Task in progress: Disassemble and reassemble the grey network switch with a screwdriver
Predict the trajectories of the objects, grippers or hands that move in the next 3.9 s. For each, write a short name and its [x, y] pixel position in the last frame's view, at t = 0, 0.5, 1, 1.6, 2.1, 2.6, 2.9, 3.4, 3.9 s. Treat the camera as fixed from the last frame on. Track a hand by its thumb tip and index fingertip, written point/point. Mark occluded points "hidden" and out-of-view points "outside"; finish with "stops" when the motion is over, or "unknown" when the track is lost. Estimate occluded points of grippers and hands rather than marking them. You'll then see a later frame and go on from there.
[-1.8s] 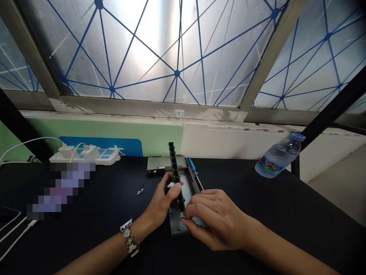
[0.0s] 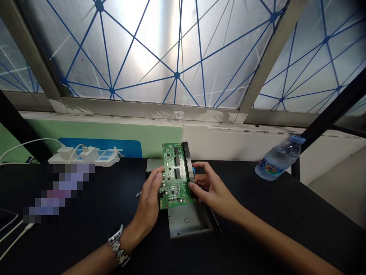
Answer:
green circuit board with black ports: [177, 176] [192, 181] [191, 182] [180, 176] [185, 193] [180, 192] [175, 183] [179, 179] [177, 173]
left hand: [162, 173]/[169, 169] [190, 212]/[195, 181] [169, 180]/[174, 166] [178, 195]/[187, 179] [182, 202]/[167, 158] [175, 190]/[159, 154] [172, 184]/[156, 153] [164, 176]/[160, 172] [147, 169]/[152, 159]
right hand: [189, 185]/[190, 170] [184, 210]/[185, 195] [187, 185]/[184, 167] [191, 178]/[186, 167] [192, 185]/[180, 165] [187, 215]/[185, 196] [193, 212]/[184, 195] [200, 192]/[191, 183] [195, 188]/[196, 182]

